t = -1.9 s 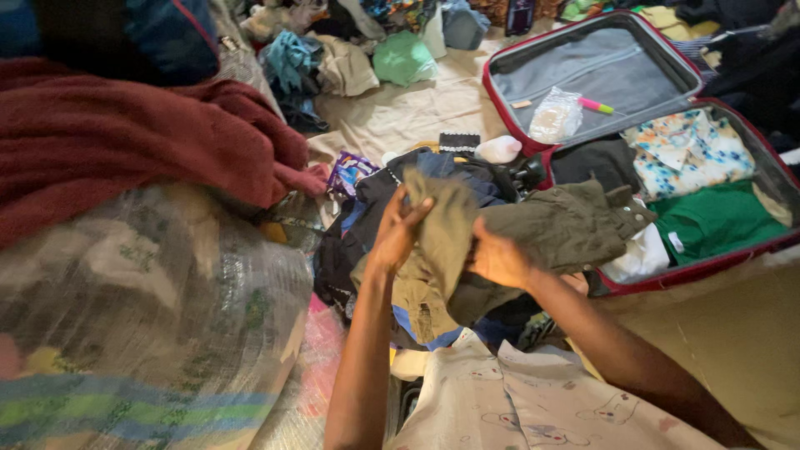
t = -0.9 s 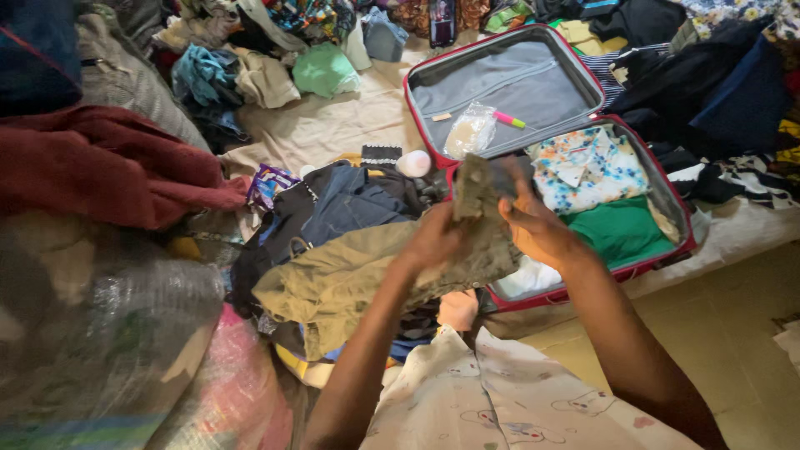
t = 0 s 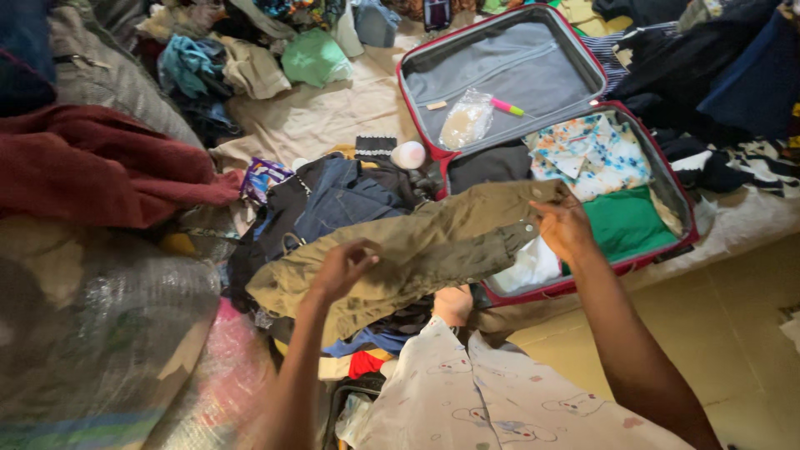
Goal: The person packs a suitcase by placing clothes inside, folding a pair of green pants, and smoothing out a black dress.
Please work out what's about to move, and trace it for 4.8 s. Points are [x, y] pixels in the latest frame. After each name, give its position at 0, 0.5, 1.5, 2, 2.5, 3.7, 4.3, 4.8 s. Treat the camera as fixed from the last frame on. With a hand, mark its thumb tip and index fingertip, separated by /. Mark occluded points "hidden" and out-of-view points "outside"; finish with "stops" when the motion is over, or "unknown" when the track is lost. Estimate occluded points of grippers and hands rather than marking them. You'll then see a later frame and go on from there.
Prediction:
olive green pants: [406, 254] [400, 252] [415, 245] [407, 254] [379, 261] [328, 289] [312, 301] [339, 298]
left hand: [376, 260]/[376, 251] [362, 250]/[367, 240] [413, 260]/[402, 251] [395, 259]/[376, 249] [279, 280]/[258, 286] [186, 376]/[177, 361] [91, 368]/[81, 365] [279, 311]/[277, 290]
right hand: [536, 204]/[547, 182] [537, 182]/[538, 171] [542, 181]/[527, 171] [563, 209]/[560, 206] [421, 247]/[424, 231] [303, 322]/[292, 283] [309, 320]/[297, 285] [320, 324]/[313, 266]

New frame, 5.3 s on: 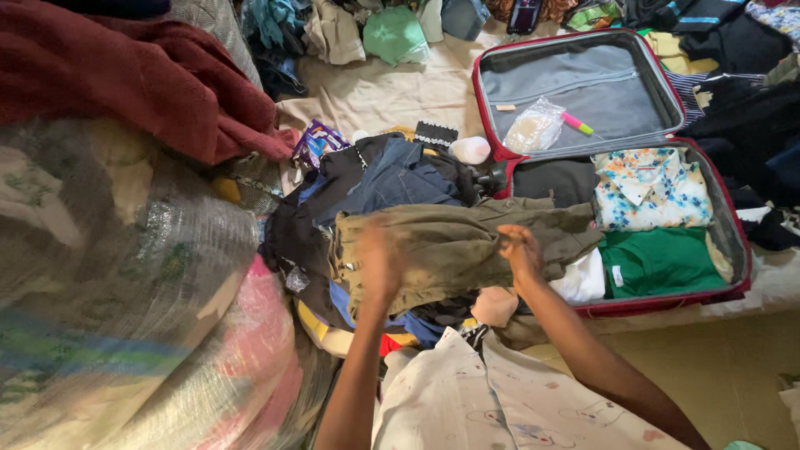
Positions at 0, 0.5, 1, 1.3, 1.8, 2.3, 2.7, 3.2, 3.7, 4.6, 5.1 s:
olive green pants: [456, 247] [472, 247] [455, 242] [417, 251] [444, 247] [445, 243] [448, 245] [515, 266] [600, 275] [659, 254] [679, 242]
left hand: [399, 239]/[387, 223] [378, 251]/[356, 240] [360, 248]/[348, 231] [327, 245]/[309, 223] [471, 240]/[444, 220] [422, 236]/[384, 231] [427, 239]/[414, 234] [520, 261]/[515, 230] [595, 261]/[591, 237] [638, 254]/[613, 237] [662, 272]/[663, 215]
right hand: [506, 231]/[500, 227] [442, 265]/[453, 226] [431, 252]/[448, 223] [388, 261]/[399, 236] [521, 224]/[478, 224] [487, 235]/[499, 221] [488, 239]/[487, 233] [595, 284]/[584, 273] [678, 290]/[636, 275] [714, 226]/[717, 223] [666, 239]/[694, 208]

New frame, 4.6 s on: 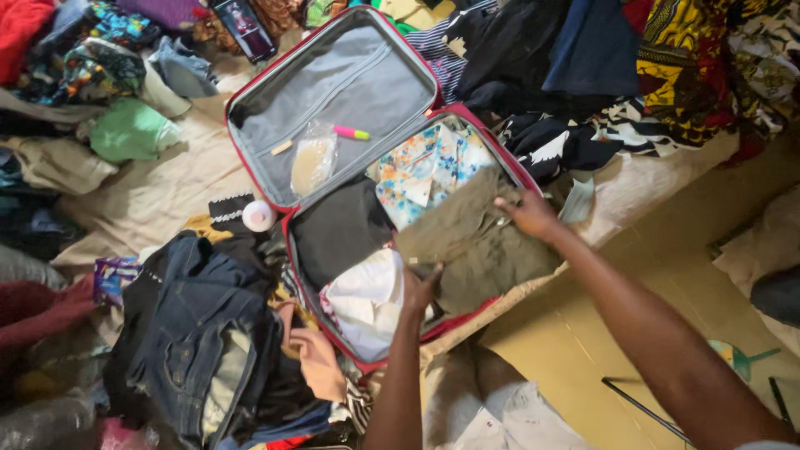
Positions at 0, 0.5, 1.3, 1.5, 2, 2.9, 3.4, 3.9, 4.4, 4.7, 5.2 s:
blue jeans: [200, 331] [200, 331] [200, 331] [200, 331] [200, 331] [200, 331] [200, 331] [231, 324] [194, 362] [142, 377] [188, 390]
left hand: [444, 266]/[422, 253] [467, 280]/[435, 223] [447, 269]/[444, 230] [443, 269]/[446, 229] [447, 256]/[448, 219] [383, 350]/[363, 327] [217, 425]/[184, 428] [228, 385]/[213, 370] outside outside outside
right hand: [495, 202]/[502, 192] [450, 248]/[458, 202] [507, 259]/[505, 245] [508, 244]/[508, 243] [500, 243]/[470, 197] [414, 323]/[407, 286] [254, 439]/[242, 413] [271, 438]/[244, 410] outside/[241, 420] outside outside

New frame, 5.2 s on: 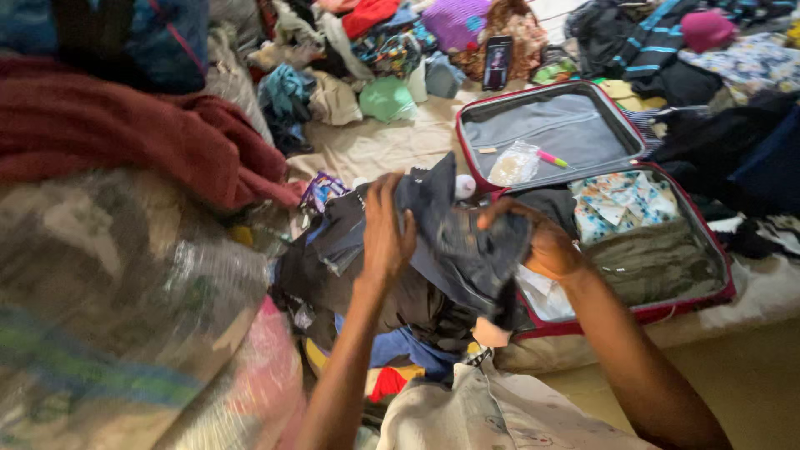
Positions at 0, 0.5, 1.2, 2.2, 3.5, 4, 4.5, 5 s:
blue jeans: [450, 238] [501, 253] [416, 240] [468, 237] [380, 279] [425, 220] [403, 240] [409, 242]
left hand: [410, 213]/[398, 174] [464, 258]/[489, 217] [384, 210]/[384, 216] [442, 251]/[431, 229] [226, 284]/[205, 286] [345, 165]/[320, 135] [453, 312]/[438, 264] [421, 304]/[428, 270]
right hand: [509, 223]/[491, 220] [568, 207]/[515, 215] [489, 200]/[475, 207] [566, 207]/[556, 194] [513, 199]/[526, 221] [520, 155]/[540, 140] [498, 278]/[515, 272] [517, 234]/[519, 238]

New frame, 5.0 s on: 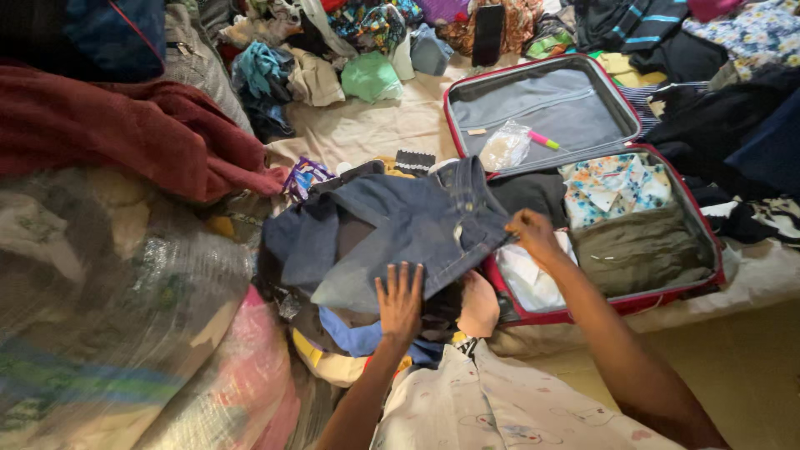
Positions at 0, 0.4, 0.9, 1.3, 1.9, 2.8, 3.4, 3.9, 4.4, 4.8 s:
blue jeans: [400, 231] [410, 230] [416, 230] [418, 229] [413, 232] [409, 242] [407, 246] [372, 266] [393, 258] [413, 245]
left hand: [411, 299]/[417, 265] [401, 310]/[415, 279] [448, 318]/[447, 276] [443, 321]/[449, 279] [408, 309]/[409, 291] [266, 294]/[256, 284] [269, 311]/[272, 295] [162, 302]/[145, 281] [197, 320]/[150, 290] [329, 261]/[310, 243]
right hand: [511, 224]/[513, 228] [532, 279]/[535, 278] [477, 251]/[471, 260] [479, 240]/[465, 251] [474, 306]/[491, 263] [554, 281]/[536, 264] [358, 286]/[354, 243] [335, 348]/[305, 306] [372, 344]/[342, 322] [395, 280]/[384, 276]

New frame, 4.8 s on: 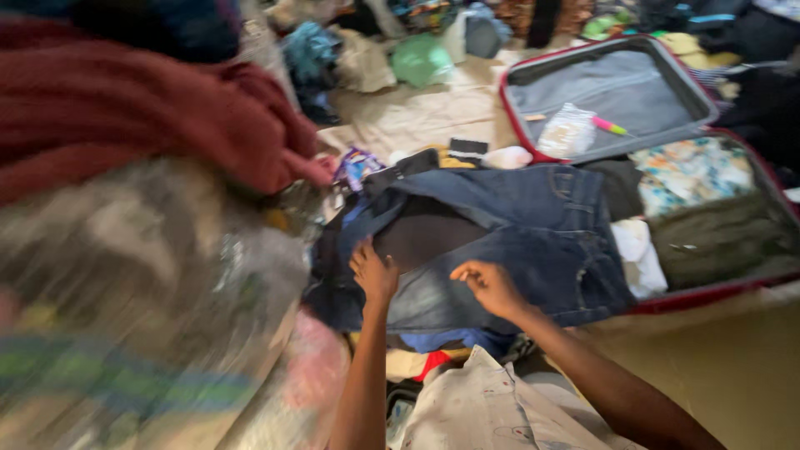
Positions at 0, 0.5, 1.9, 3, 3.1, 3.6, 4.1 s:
blue jeans: [488, 244] [489, 236] [463, 237] [465, 239] [474, 240] [502, 249] [492, 268]
left hand: [388, 257]/[369, 238] [436, 208]/[437, 211] [279, 229]/[289, 221] [519, 261]/[512, 234] [528, 268]/[518, 236] [514, 294]/[521, 266] [428, 316]/[444, 288]
right hand: [468, 280]/[456, 275] [476, 217]/[473, 204] [449, 256]/[430, 243] [573, 267]/[612, 262] [578, 282]/[602, 282] [620, 256]/[623, 237] [626, 287]/[620, 268]

